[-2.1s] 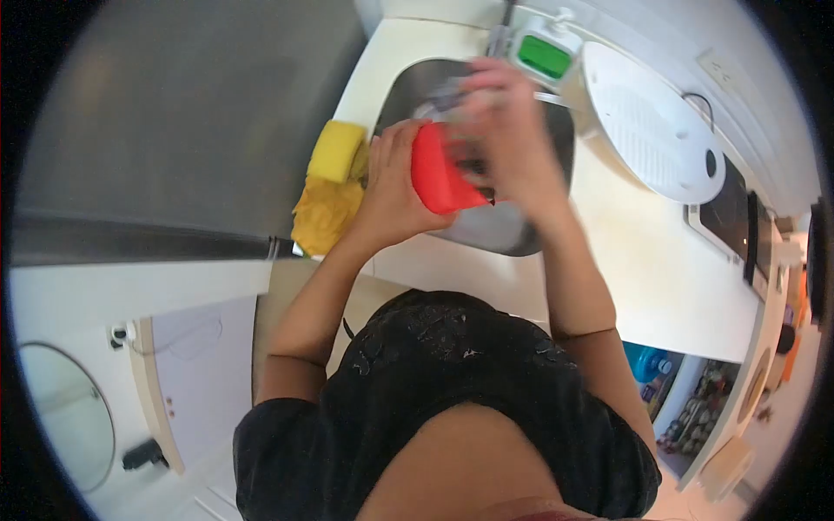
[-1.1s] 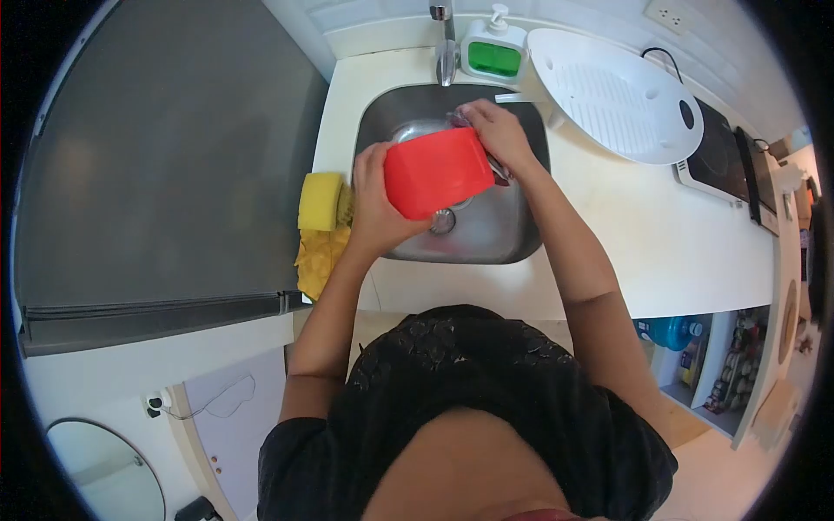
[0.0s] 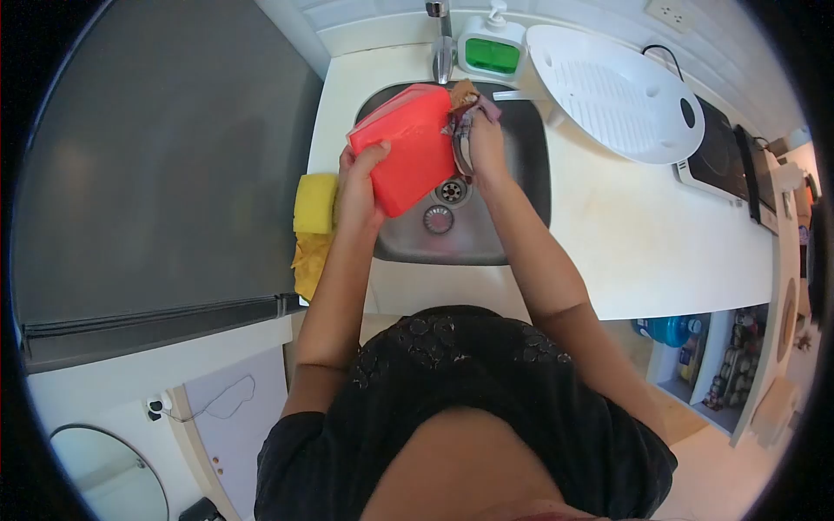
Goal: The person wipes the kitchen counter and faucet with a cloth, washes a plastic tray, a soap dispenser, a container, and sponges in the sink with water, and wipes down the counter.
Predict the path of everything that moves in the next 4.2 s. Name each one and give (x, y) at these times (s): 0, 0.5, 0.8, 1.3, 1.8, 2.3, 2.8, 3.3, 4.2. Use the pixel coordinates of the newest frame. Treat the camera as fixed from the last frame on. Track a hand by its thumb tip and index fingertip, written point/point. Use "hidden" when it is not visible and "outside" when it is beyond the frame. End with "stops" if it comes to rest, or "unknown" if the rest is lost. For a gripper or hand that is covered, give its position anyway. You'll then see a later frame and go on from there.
red plastic container: (405, 147) (398, 110) (360, 101) (394, 147) (426, 144) (448, 136) (341, 50) (340, 54) (336, 56)
orange and patterned cloth: (467, 124) (433, 151) (419, 202) (465, 157) (493, 205) (493, 194) (477, 188) (476, 185) (447, 118)
left hand: (384, 144)/(375, 135) (384, 130)/(357, 119) (314, 120)/(329, 102) (341, 168)/(350, 131) (381, 180)/(359, 115) (418, 166)/(439, 77) (330, 67)/(352, 15) (331, 68)/(347, 21) (427, 90)/(442, 102)
right hand: (470, 113)/(458, 107) (448, 120)/(428, 125) (433, 183)/(425, 183) (452, 96)/(437, 93) (489, 147)/(470, 142) (498, 141)/(480, 139) (473, 158)/(459, 159) (467, 159)/(458, 160) (436, 75)/(433, 80)

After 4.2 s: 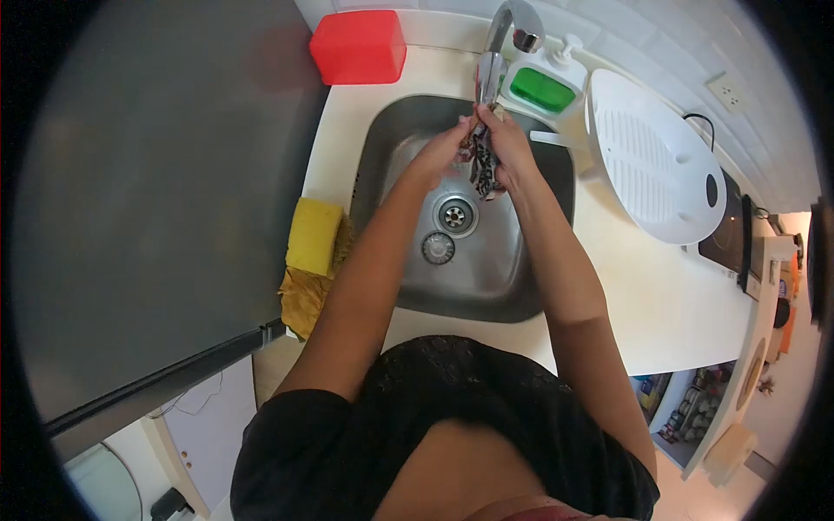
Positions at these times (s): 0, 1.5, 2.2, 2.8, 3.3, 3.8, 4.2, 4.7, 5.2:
orange and patterned cloth: (483, 159) (453, 150) (470, 150) (474, 157) (478, 186) (541, 134) (538, 127) (532, 128) (500, 190)
left hand: (466, 119)/(476, 133) (459, 126)/(460, 129) (444, 118)/(470, 117) (469, 122)/(479, 135) (462, 153)/(485, 162) (512, 101)/(540, 105) (510, 94)/(533, 96) (516, 99)/(526, 95) (498, 162)/(508, 154)
right hand: (482, 105)/(476, 109) (462, 143)/(469, 127) (474, 126)/(470, 122) (487, 155)/(483, 149) (533, 155)/(520, 147) (600, 59)/(576, 47) (600, 60)/(575, 49) (600, 67)/(574, 53) (539, 156)/(513, 136)

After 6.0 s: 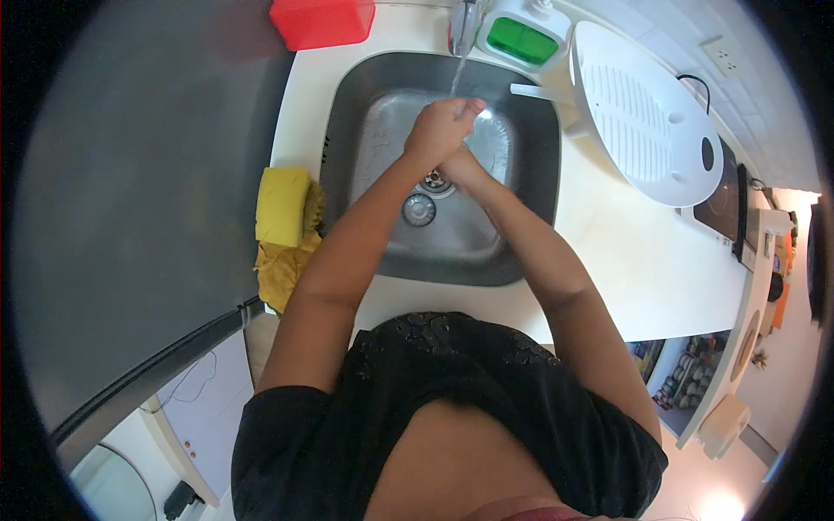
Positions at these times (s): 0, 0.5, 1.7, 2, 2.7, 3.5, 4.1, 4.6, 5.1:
orange and patterned cloth: (444, 114) (432, 103) hidden hidden (447, 102) (454, 111) (454, 166) (463, 187) (468, 202)
left hand: (480, 111)/(472, 119) (443, 94)/(417, 87) (427, 91)/(448, 94) (421, 89)/(446, 92) (447, 97)/(442, 77) (463, 104)/(459, 83) (450, 164)/(445, 151) (491, 191)/(488, 178) (507, 155)/(507, 174)
right hand: (419, 143)/(416, 141) (428, 119)/(437, 109) (426, 91)/(441, 96) (423, 95)/(438, 104) (436, 84)/(433, 81) (455, 59)/(468, 79) (493, 136)/(436, 139) (444, 217)/(431, 190) (440, 216)/(444, 203)

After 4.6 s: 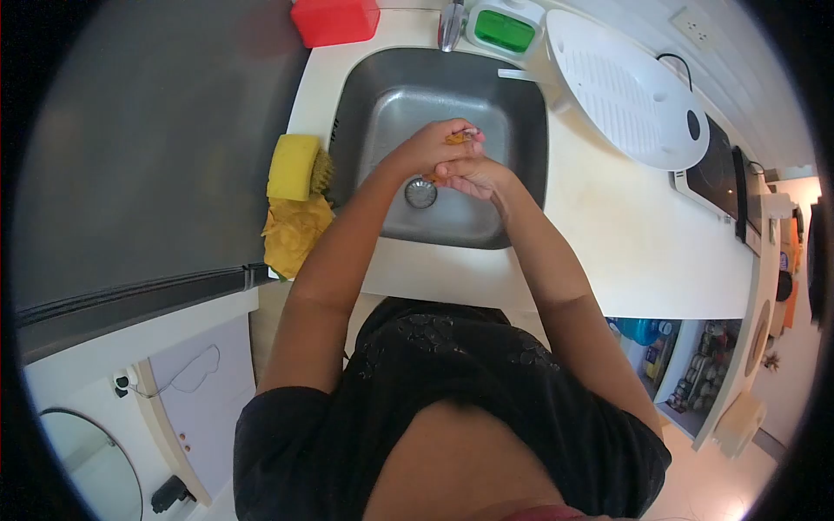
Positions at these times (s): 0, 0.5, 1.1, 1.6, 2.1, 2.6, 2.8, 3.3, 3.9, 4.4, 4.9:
orange and patterned cloth: (455, 145) (458, 153) (423, 167) (400, 176) (390, 206) (415, 176) (416, 171) (379, 186) (389, 192) (394, 189) (412, 205)
yellow and green rectangular sponge: (293, 167) (293, 167) (293, 167) (293, 167) (288, 168) (418, 89) (419, 99) (477, 188) (475, 159) (453, 137) (461, 151)
round yellow smiley scrubber: (321, 171) (321, 171) (321, 171) (321, 171) (321, 171) (321, 171) (321, 171) (321, 171) (321, 171) (321, 171) (294, 177)
left hand: (479, 145)/(477, 138) (488, 107)/(492, 128) (469, 105)/(469, 120) (401, 133)/(402, 144) (389, 154)/(382, 145) (394, 118)/(410, 125) (407, 119)/(412, 127) (402, 142)/(377, 130) (415, 143)/(412, 144) (426, 144)/(426, 146) (425, 168)/(421, 155)
right hand: (437, 169)/(427, 151) (434, 168)/(437, 158) (425, 153)/(425, 143) (438, 168)/(432, 137) (308, 168)/(296, 168) (434, 98)/(434, 96) (439, 105)/(447, 97) (483, 180)/(491, 166) (491, 156)/(488, 149) (467, 136)/(466, 131) (309, 187)/(270, 171)

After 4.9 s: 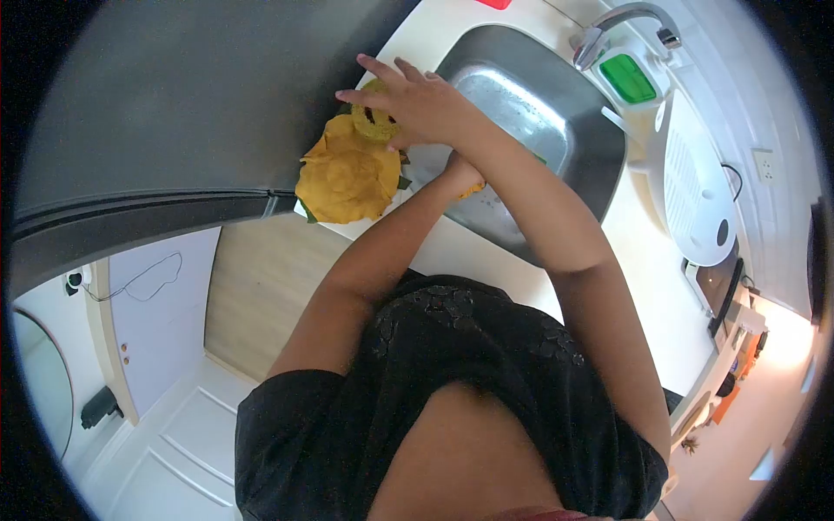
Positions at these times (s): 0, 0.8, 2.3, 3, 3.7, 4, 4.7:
orange and patterned cloth: (470, 189) (466, 142) (482, 92) (478, 111) (481, 117) (483, 120) (491, 116)
yellow and green rectangular sponge: (536, 159) (503, 92) (513, 50) outside outside (549, 1) (555, 4)
round yellow smiley scrubber: (374, 112) (570, 168) (545, 15) stops
left hand: (501, 161)/(497, 144) (493, 95)/(484, 100) (504, 41)/(499, 53) (503, 58)/(494, 69) (505, 68)/(496, 77) (508, 74)/(499, 81) (514, 66)/(510, 72)
right hand: (395, 133)/(359, 95) (554, 183)/(565, 171) (530, 75)/(510, 24) (548, 11)/outside (557, 15)/outside (557, 22)/outside (540, 55)/(549, 26)

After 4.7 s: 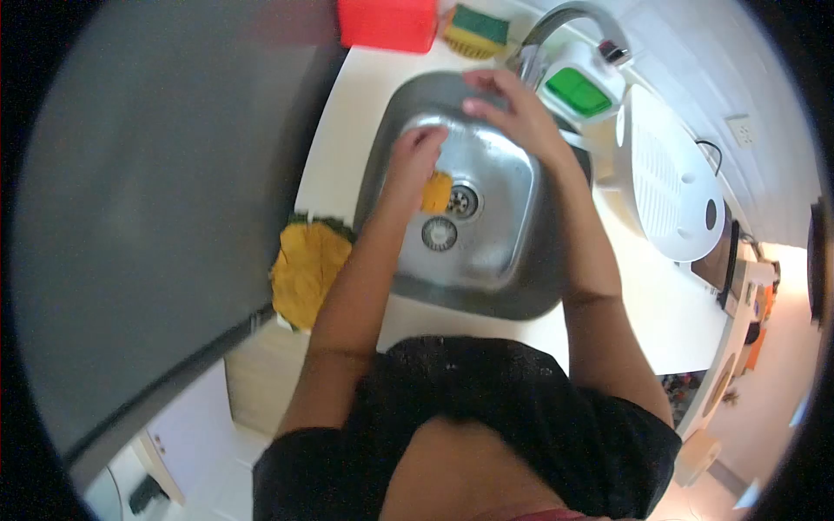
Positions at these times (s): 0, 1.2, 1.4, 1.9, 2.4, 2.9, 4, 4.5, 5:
orange and patterned cloth: (435, 193) (251, 129) (246, 147) (269, 153) (296, 230) (306, 241) (302, 246) (310, 255) (462, 175)
yellow cloth with green edges: (308, 270) (334, 173) (434, 107) (306, 280) (366, 75) (416, 69) (366, 139) (365, 88) (369, 91)
left hand: (446, 130)/(445, 135) (215, 96)/(233, 80) (209, 120)/(228, 101) (235, 115)/(253, 96) (273, 203)/(282, 194) (286, 216)/(296, 209) (280, 224)/(288, 211) (289, 234)/(297, 223) (475, 144)/(471, 122)
right hand: (469, 113)/(473, 71) (316, 208)/(312, 185) (438, 101)/(441, 95) (300, 323)/(278, 314) (338, 95)/(332, 76) (413, 89)/(403, 72) (375, 172)/(361, 150) (349, 123)/(357, 90) (530, 86)/(515, 84)

